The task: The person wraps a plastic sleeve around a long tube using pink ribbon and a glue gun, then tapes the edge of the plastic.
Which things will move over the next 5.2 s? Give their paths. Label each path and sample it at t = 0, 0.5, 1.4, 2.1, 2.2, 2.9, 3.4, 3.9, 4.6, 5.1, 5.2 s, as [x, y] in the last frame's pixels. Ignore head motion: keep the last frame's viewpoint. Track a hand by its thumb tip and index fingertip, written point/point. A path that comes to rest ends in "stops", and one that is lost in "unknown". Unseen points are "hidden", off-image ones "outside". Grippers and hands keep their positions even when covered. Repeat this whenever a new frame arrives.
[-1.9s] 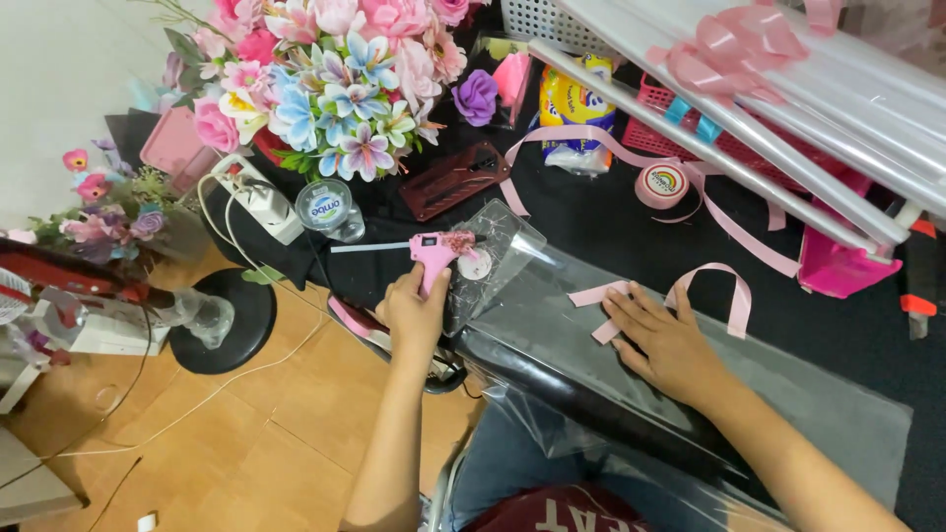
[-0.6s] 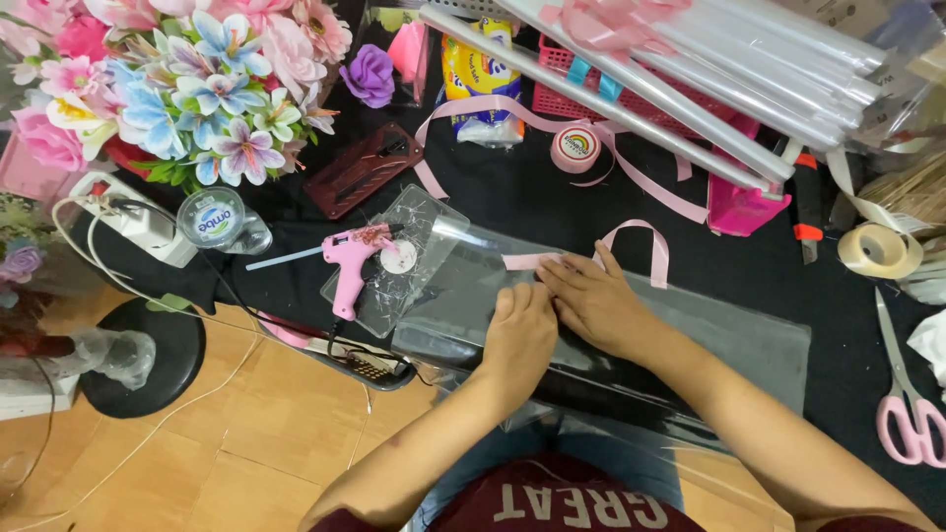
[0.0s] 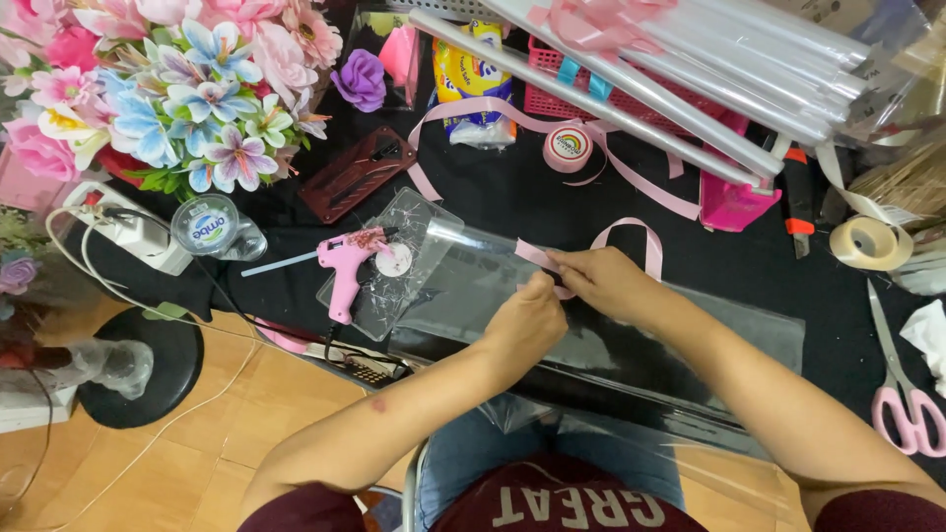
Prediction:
short pink ribbon piece: [550, 267] [557, 281] [567, 275] [659, 236] [657, 234] [646, 229] stops
left hand: [539, 307]/[532, 317] [527, 327]/[536, 307] [534, 297]/[530, 306] [624, 255]/[628, 245] [620, 255]/[623, 238] [600, 252]/[601, 216] [602, 253]/[596, 219] [602, 254]/[600, 221] [610, 258]/[602, 221] [600, 297]/[595, 264] [602, 297]/[597, 264]
right hand: [566, 269]/[543, 252] [576, 275]/[551, 252] [573, 255]/[564, 257] [679, 268]/[673, 232] [677, 267]/[673, 234] [663, 265]/[659, 244] [657, 271]/[656, 242] [666, 267]/[666, 239] [654, 313]/[656, 284] stops

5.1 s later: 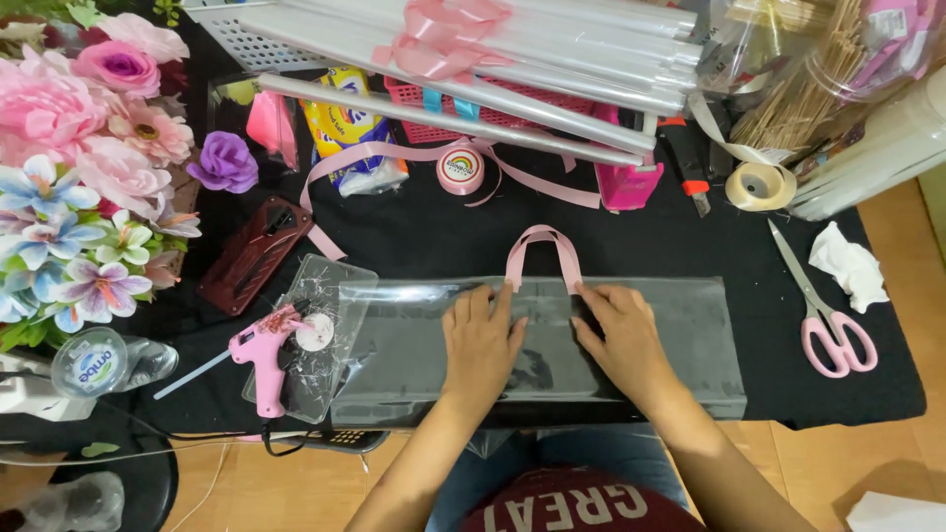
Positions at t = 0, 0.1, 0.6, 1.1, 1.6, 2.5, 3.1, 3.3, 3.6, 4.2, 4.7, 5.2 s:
clear plastic sheet: [538, 350] [539, 349] [542, 351] [544, 353] [537, 352] [538, 352] [534, 348] [532, 352] [534, 353] [539, 380] stops
short pink ribbon piece: [542, 235] [544, 234] [541, 236] [536, 238] [541, 236] [543, 235] [543, 235] [547, 236] [560, 243] [561, 406] stops
short pink ribbon piece: [541, 228] [541, 228] [541, 228] [541, 228] [541, 228] [541, 228] [541, 228] [544, 229] [558, 237] [561, 409] [564, 401] [568, 401]
left hand: [522, 319]/[508, 288] [524, 319]/[510, 288] [520, 320]/[512, 284] [521, 323]/[514, 285] [521, 319]/[504, 286] [515, 318]/[504, 284] [487, 303]/[480, 267] [488, 305]/[488, 296] [493, 301]/[490, 305] [491, 339]/[489, 343] stops
right hand: [577, 321]/[578, 287] [577, 321]/[577, 289] [575, 321]/[574, 290] [574, 320]/[573, 289] [579, 320]/[580, 289] [591, 314]/[584, 279] [619, 303]/[622, 263] [619, 304]/[622, 275] [613, 303]/[615, 280] [626, 340]/[617, 340] [589, 296]/[567, 289] [621, 257]/[628, 264]

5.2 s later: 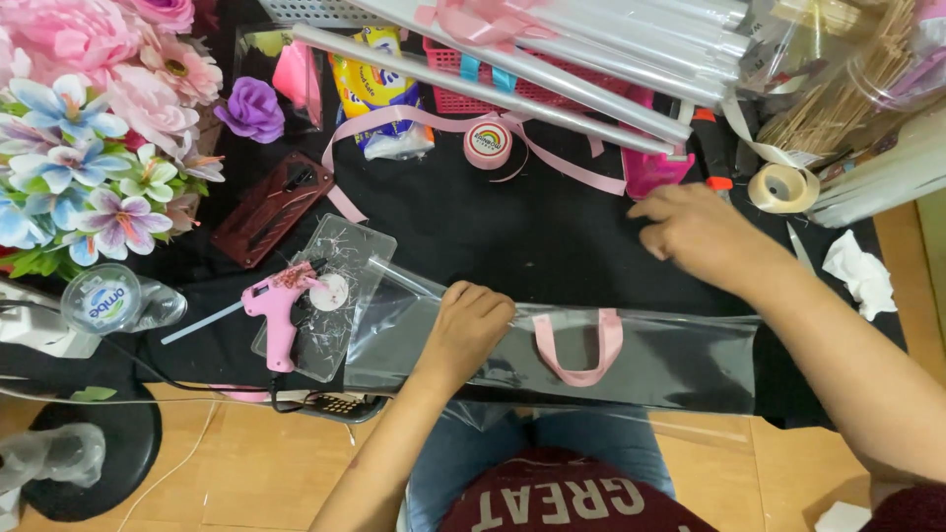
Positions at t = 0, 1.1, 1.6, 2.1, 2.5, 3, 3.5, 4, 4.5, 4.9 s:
clear plastic sheet: [554, 355] [552, 356] [556, 357] [567, 343] [623, 297] [611, 281] [572, 283] [576, 284] [591, 329] [642, 264]
short pink ribbon piece: [579, 378] [576, 386] [579, 381] [589, 362] [647, 237] [619, 193] [597, 216] [599, 228] [608, 259] [609, 244]
short pink ribbon piece: [579, 381] [578, 389] [579, 384] [587, 365] [643, 239] [616, 196] [595, 218] [598, 230] [605, 261] [527, 186]
left hand: [510, 313]/[509, 315] [509, 319]/[501, 319] [507, 317]/[504, 317] [508, 281]/[511, 285] [500, 243]/[496, 214] [523, 331]/[503, 273] [485, 270]/[489, 257] [514, 391]/[512, 354] [457, 315]/[474, 297] [439, 293]/[275, 307]
right hand: [648, 241]/[656, 249] [524, 264]/[528, 263] [682, 280]/[672, 257] [735, 299]/[718, 287] [800, 107]/[788, 102] [766, 159]/[808, 98] [664, 330]/[665, 296] [619, 385]/[615, 342] [735, 297]/[721, 283] [833, 135]/[833, 128]

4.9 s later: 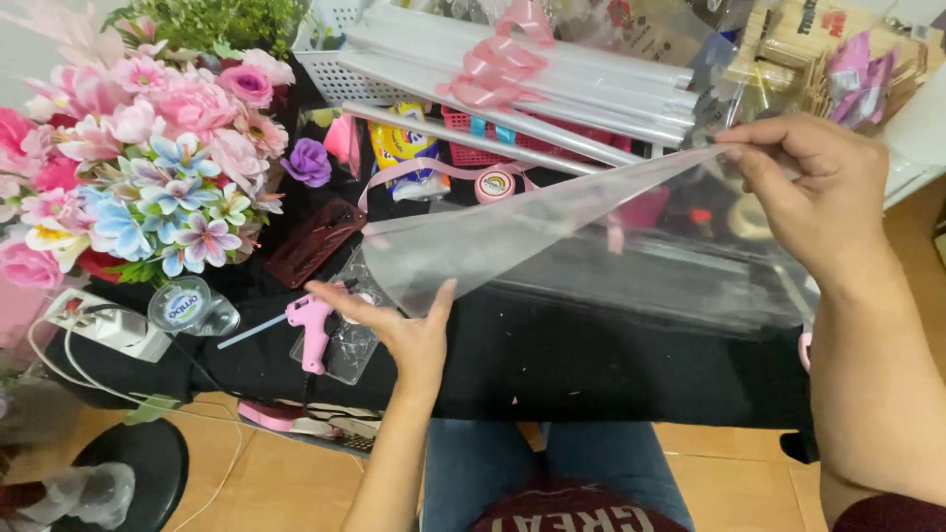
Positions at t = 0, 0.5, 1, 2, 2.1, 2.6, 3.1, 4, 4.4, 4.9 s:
clear plastic sheet: [599, 244] [583, 208] [571, 203] [565, 296] [566, 299] [575, 330] [579, 304] [576, 265] [574, 265] [578, 272]
short pink ribbon piece: [576, 234] [575, 215] outside [550, 337] [549, 354] [550, 349] [570, 131] [550, 149] [549, 153] [555, 157]
short pink ribbon piece: [511, 192] [413, 102] outside [550, 341] [549, 359] [550, 354] [570, 125] [550, 143] [549, 147] [555, 151]
left hand: [446, 282]/[319, 284] [386, 180]/[379, 169] [749, 93]/[787, 94] [527, 405]/[526, 382] [534, 397]/[528, 364] [477, 298]/[498, 282] [494, 182]/[509, 175] [537, 362]/[542, 348] [469, 359]/[479, 337] [499, 363]/[508, 349]
right hand: [728, 141]/[726, 136] [743, 112]/[741, 109] [532, 361]/[524, 325] [632, 399]/[628, 367] [640, 393]/[630, 375] [660, 412]/[646, 402] [705, 383]/[684, 369] [644, 373]/[635, 349] [698, 365]/[686, 352] [706, 372]/[694, 357]

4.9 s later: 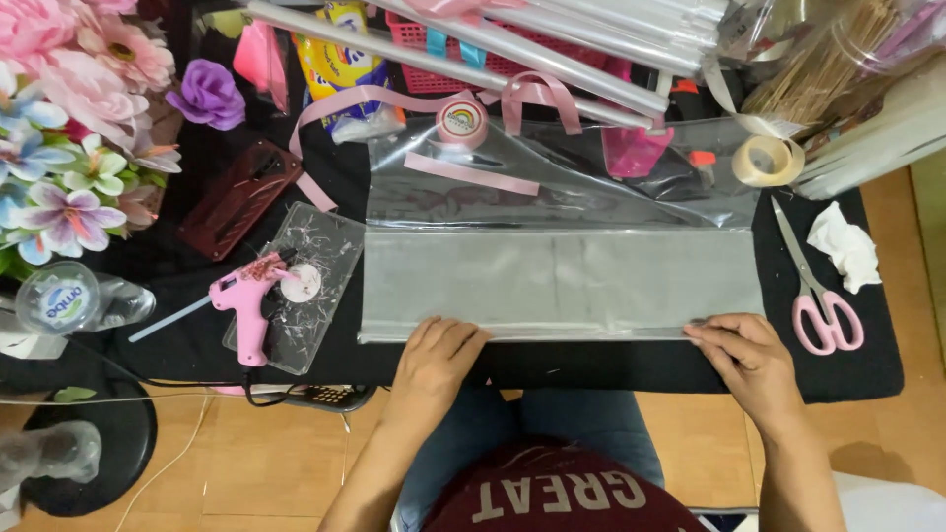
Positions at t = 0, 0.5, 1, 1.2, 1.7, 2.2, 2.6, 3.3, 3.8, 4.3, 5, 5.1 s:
short pink ribbon piece: [537, 84] [536, 86] [538, 87] [538, 86] [538, 83] [538, 83] [543, 83] [551, 85] stops
short pink ribbon piece: [537, 75] [536, 78] [538, 78] [538, 78] [538, 74] [538, 75] [544, 75] [552, 77] stops
left hand: [470, 348]/[481, 333] [409, 345]/[415, 339] [369, 348]/[385, 337] [354, 346]/[372, 332] [509, 352]/[522, 342] [511, 333]/[524, 335] [524, 327]/[521, 336] [534, 330]/[537, 335] [497, 346]/[525, 326] [509, 337]/[525, 325] [427, 332]/[429, 325] [423, 329]/[429, 316]
right hand: [698, 342]/[686, 328] [729, 341]/[716, 327] [731, 336]/[718, 327] [730, 337]/[720, 328] [730, 338]/[718, 329] [597, 336]/[590, 330] [601, 327]/[594, 329] [605, 337]/[604, 329] [608, 344]/[602, 331] [655, 339]/[641, 326] [664, 328]/[654, 328] [663, 328]/[654, 328]

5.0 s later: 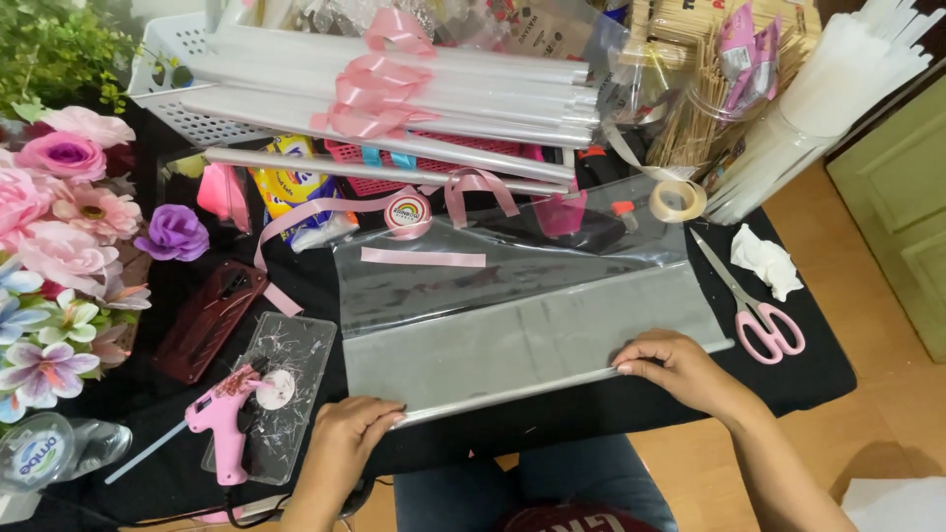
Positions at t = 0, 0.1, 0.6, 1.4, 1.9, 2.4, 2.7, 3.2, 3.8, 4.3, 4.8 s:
short pink ribbon piece: [475, 177] [476, 177] [476, 179] [482, 180] [482, 179] [483, 179] [484, 181] [483, 186] [484, 195] [482, 206] [482, 208]
short pink ribbon piece: [475, 171] [476, 171] [475, 172] [482, 173] [482, 173] [483, 173] [483, 174] [482, 179] [483, 189] [481, 202] [481, 204]
left hand: [401, 417]/[402, 409] [397, 414]/[401, 400] [501, 409]/[512, 403] [497, 405]/[510, 400] [475, 429]/[484, 406] [432, 434]/[441, 407] [419, 411]/[424, 397] [426, 422]/[422, 403] [423, 412]/[420, 398] [415, 413]/[417, 396] [471, 410]/[462, 406]
right hand: [620, 369]/[612, 371] [619, 370]/[613, 371] [617, 376]/[613, 375] [603, 380]/[598, 380] [624, 393]/[611, 376] [630, 387]/[619, 374] [627, 375]/[618, 365] [635, 392]/[625, 368] [636, 370]/[630, 362] [628, 399]/[626, 383] [623, 390]/[618, 381]

